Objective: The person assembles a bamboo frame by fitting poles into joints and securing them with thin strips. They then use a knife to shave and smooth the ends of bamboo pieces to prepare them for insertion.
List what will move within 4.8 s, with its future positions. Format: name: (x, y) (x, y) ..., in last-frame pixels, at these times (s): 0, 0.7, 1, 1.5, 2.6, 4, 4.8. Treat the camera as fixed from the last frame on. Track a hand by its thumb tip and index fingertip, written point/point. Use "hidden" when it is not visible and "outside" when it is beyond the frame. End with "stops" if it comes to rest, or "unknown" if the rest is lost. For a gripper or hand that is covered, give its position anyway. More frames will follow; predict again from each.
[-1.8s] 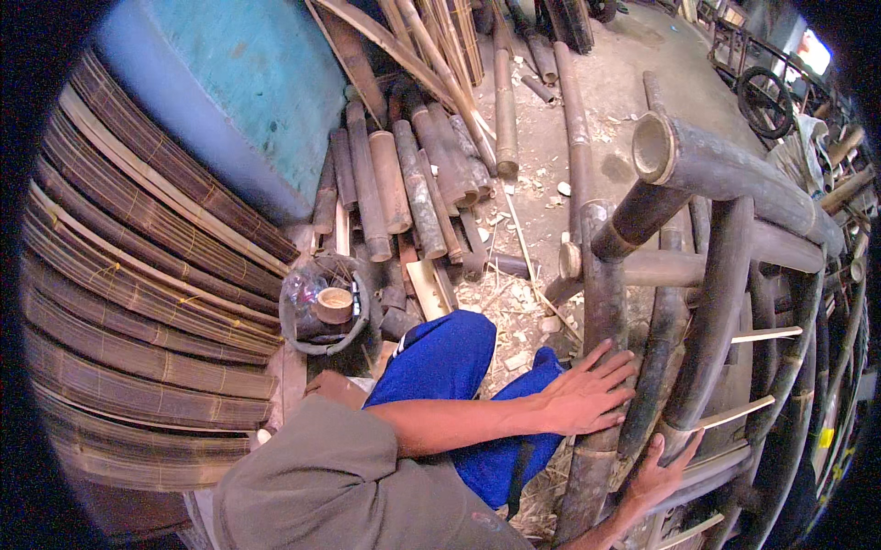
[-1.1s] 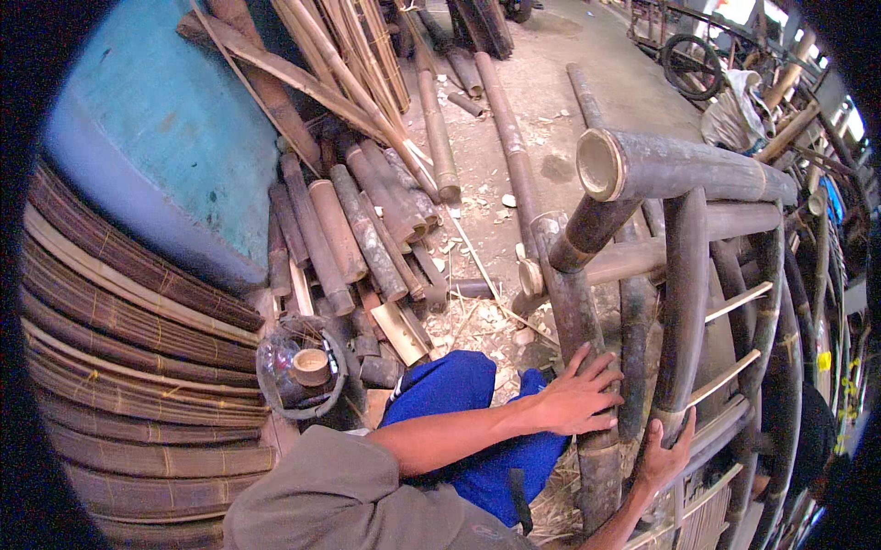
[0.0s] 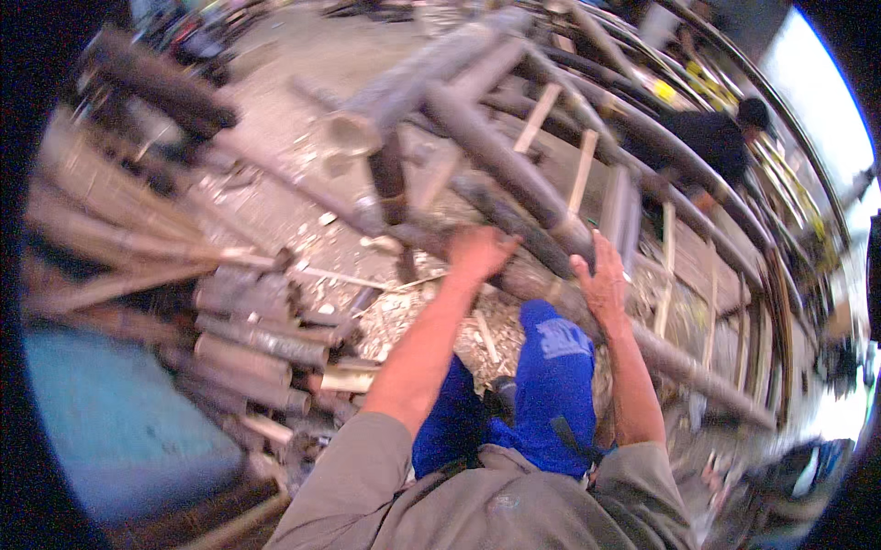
dark bamboo pole section: hidden (660, 504) (660, 504) (660, 504) (660, 504) (662, 424) (571, 404)
flat wooden chopping block: hidden hidden hidden hidden hidden (420, 400) (465, 364)
left hand: (515, 240)/(490, 245) (492, 225)/(467, 220) (483, 223)/(459, 211) (468, 213)/(448, 203) (441, 218)/(423, 211) (439, 427)/(430, 393) (463, 387)/(477, 349)
right hand: (577, 260)/(601, 234) (632, 319)/(632, 330) (633, 314)/(635, 326) (635, 316)/(636, 325) (661, 435)/(662, 434) (587, 549)/(605, 547) (601, 494)/(611, 486)

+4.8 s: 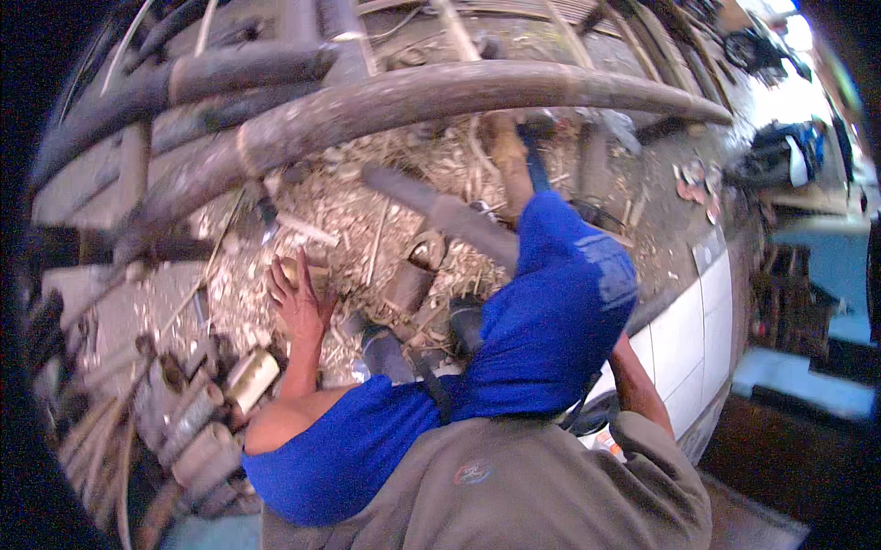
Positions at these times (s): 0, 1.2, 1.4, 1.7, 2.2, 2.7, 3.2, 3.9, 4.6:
dark bamboo pole section: (454, 220) (177, 268) (138, 299) (134, 333) (165, 368) (199, 430) (242, 445) (241, 436) (247, 445)
long machete knife: hidden (479, 248) (476, 247) (496, 230) (542, 191) (281, 268) (247, 310) (265, 317) (240, 344)
left hand: (332, 296)/(300, 254) (210, 285)/(170, 274) (179, 306)/(163, 295) (188, 306)/(156, 298) (169, 355)/(152, 346) (209, 417)/(172, 405) (248, 434)/(195, 440) (240, 440)/(197, 436) (253, 445)/(200, 443)
right hand: (582, 286)/(586, 270) (518, 297)/(535, 283) (510, 304)/(525, 285) (548, 297)/(558, 284) (623, 231)/(623, 217) (342, 309)/(347, 294) (299, 336)/(306, 318) (299, 337)/(303, 321) (305, 353)/(301, 330)

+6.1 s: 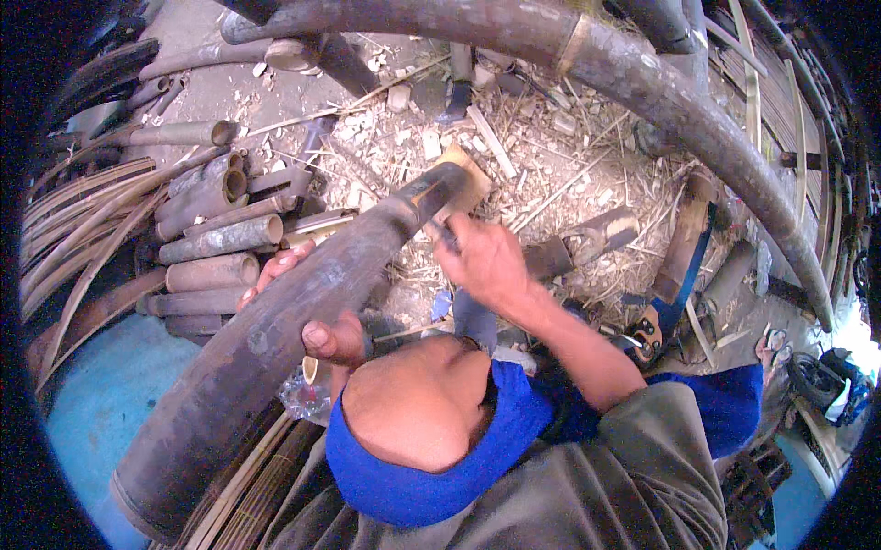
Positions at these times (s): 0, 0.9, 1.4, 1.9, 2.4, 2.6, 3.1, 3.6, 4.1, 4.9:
dark bamboo pole section: (296, 309) (274, 281) (310, 210) (298, 264) (388, 258) (401, 232) (407, 226) (408, 219) (409, 210) (407, 210)
long machete knife: (390, 192) (486, 189) (492, 183) (499, 185) (464, 166) (426, 181) (376, 262) (406, 231) (381, 226) (412, 206)
left hand: (304, 342)/(243, 292) (367, 229)/(330, 216) (359, 262)/(319, 242) (319, 324)/(308, 288) (381, 274)/(395, 258) (400, 323)/(396, 290) (410, 311)/(392, 280) (381, 290)/(386, 278) (381, 286)/(398, 289) (374, 283)/(417, 296)
right hand: (440, 248)/(453, 232) (500, 237)/(514, 234) (521, 236)/(534, 229) (529, 233)/(542, 228) (508, 216)/(521, 212) (487, 224)/(502, 213) (462, 279)/(469, 259) (474, 245)/(484, 235) (469, 260)/(472, 246) (475, 242)/(484, 231)

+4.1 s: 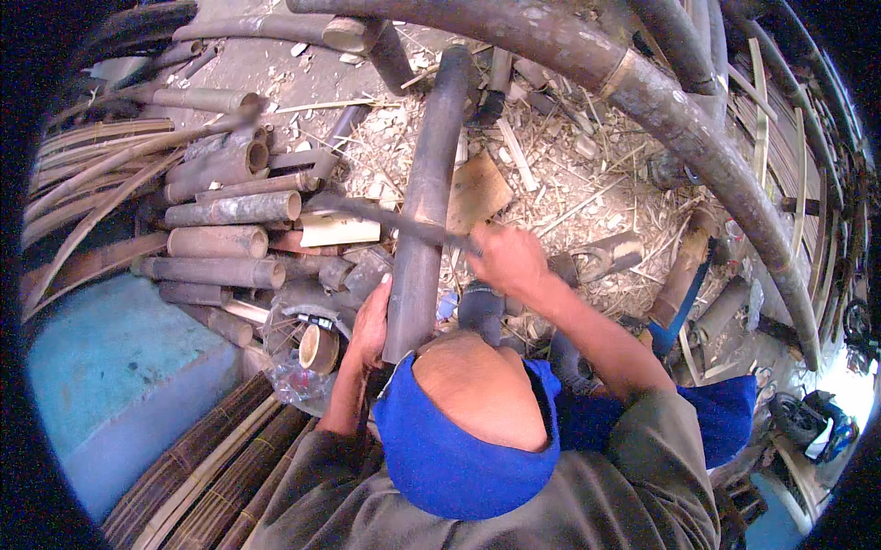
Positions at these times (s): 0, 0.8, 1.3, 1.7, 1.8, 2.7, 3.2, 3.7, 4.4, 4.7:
long machete knife: (396, 221) (429, 205) (430, 190) (375, 301) (435, 178) (374, 287) (380, 272) (372, 280) (412, 239) (436, 186)
left hand: (391, 280)/(405, 287) (385, 276)/(425, 294) (383, 275)/(424, 291) (380, 276)/(426, 293) (381, 276)/(427, 293) stops
right hand: (479, 263)/(484, 250) (486, 246)/(497, 237) (483, 245)/(491, 233) (470, 289)/(472, 271) (490, 251)/(491, 236) (476, 269)/(481, 254) (469, 266)/(479, 251) (472, 274)/(476, 259) (468, 274)/(475, 256) (478, 248)/(486, 240)

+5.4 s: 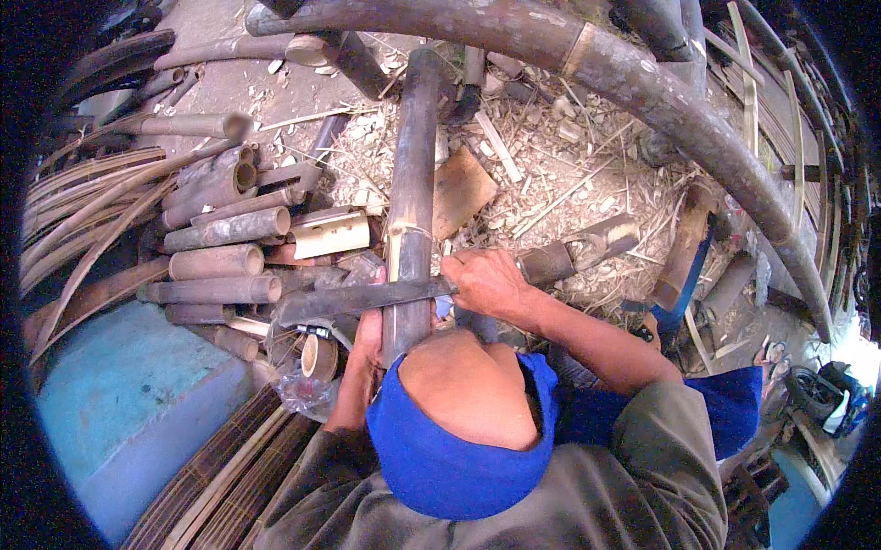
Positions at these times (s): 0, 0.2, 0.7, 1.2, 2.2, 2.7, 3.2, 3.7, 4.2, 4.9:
long machete knife: (366, 297) (405, 236) (410, 196) (412, 179) (410, 213) (401, 244) (365, 295) (366, 283) (398, 245) (419, 161)
right hand: (467, 264)/(469, 253) (464, 252)/(472, 240) (467, 244)/(476, 231) (465, 250)/(475, 239) (468, 252)/(473, 238) (466, 251)/(472, 238) (461, 265)/(464, 250) (469, 257)/(471, 242) (468, 250)/(472, 240) (468, 236)/(474, 220)

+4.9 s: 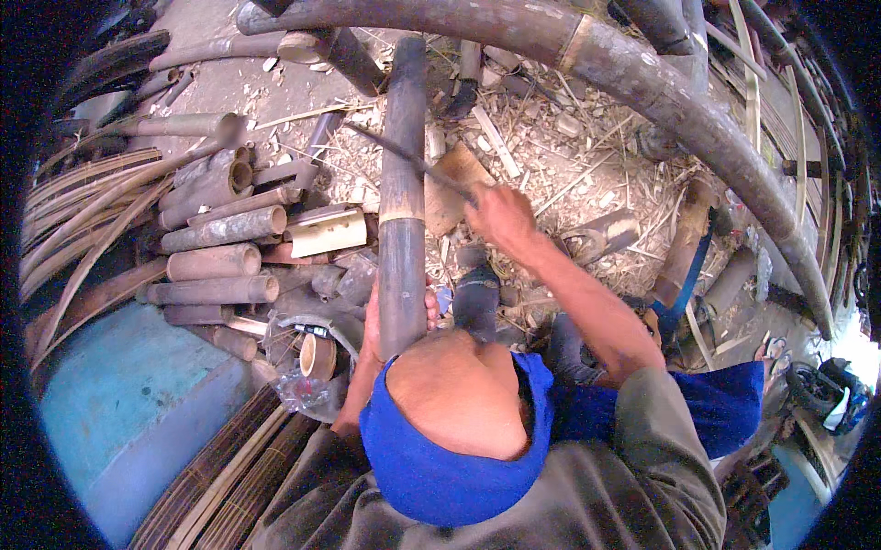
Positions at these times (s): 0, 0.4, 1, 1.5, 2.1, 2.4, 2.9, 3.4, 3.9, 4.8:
dark bamboo pole section: (402, 197) (398, 199) (397, 199) (307, 151) (254, 238) (274, 241) (274, 235) (268, 235) (333, 200) (288, 64)
long machete knife: (413, 161) (356, 292) (430, 203) (486, 173) (469, 173) (410, 158) (371, 167) (480, 184) (471, 159) (472, 164)
left hand: (373, 278)/(424, 281) (385, 281)/(427, 283) (377, 281)/(416, 281) (313, 179)/(299, 171) (164, 269)/(182, 224) (189, 270)/(207, 225) (186, 260)/(208, 219) (200, 260)/(224, 215) (277, 199)/(302, 185) (323, 159)/(276, 131)
right hand: (464, 235)/(470, 219) (450, 254)/(454, 242) (469, 231)/(479, 222) (503, 228)/(512, 227) (498, 229)/(511, 227) (467, 220)/(482, 206) (459, 218)/(472, 203) (489, 217)/(501, 210) (495, 251)/(510, 227) (501, 224)/(516, 209)

